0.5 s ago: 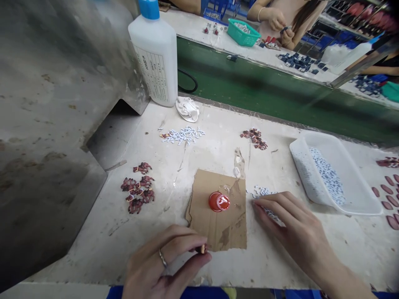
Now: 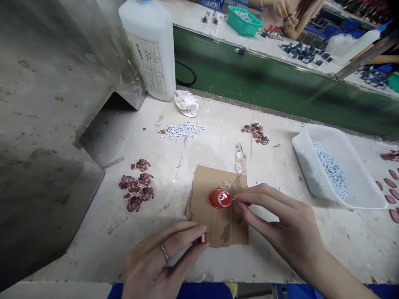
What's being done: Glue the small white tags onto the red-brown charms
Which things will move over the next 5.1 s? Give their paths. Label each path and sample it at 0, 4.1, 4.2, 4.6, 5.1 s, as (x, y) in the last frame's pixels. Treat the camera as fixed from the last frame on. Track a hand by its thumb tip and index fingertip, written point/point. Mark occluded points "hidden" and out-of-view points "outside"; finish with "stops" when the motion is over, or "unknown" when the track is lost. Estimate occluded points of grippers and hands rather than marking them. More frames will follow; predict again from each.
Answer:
red-brown charm: hidden hidden (168, 240) (195, 238) (214, 240)
small white tag: hidden (233, 200) (231, 200) (231, 200) (222, 234)
right hand: (242, 200)/(235, 208) (240, 198)/(234, 206) (241, 199)/(233, 207) (241, 201)/(232, 207) (231, 241)/(220, 250)

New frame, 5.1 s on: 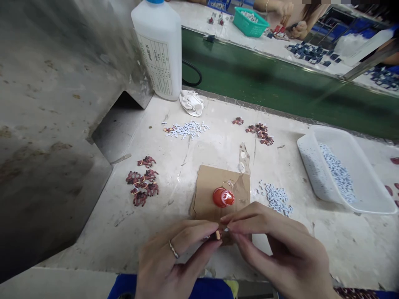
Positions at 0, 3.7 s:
right hand: (234, 237)/(224, 244) (237, 207)/(231, 216)

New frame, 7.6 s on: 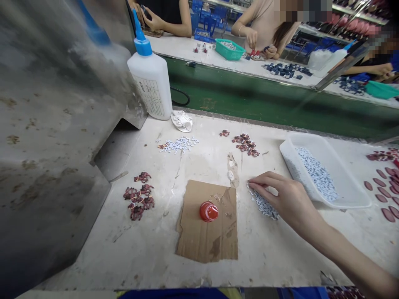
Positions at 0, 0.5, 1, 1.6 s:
small white tag: hidden (237, 201) (218, 212) (219, 219)
right hand: (253, 183)/(247, 187) (243, 199)/(240, 206) (227, 213)/(220, 218) (226, 222)/(218, 227)

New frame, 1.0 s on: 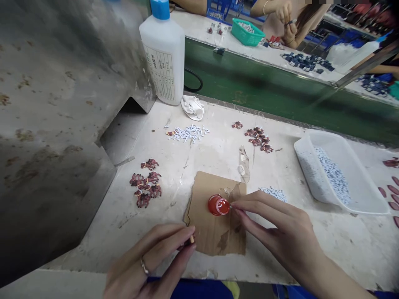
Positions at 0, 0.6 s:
right hand: (240, 207)/(232, 213) (240, 218)/(232, 222)

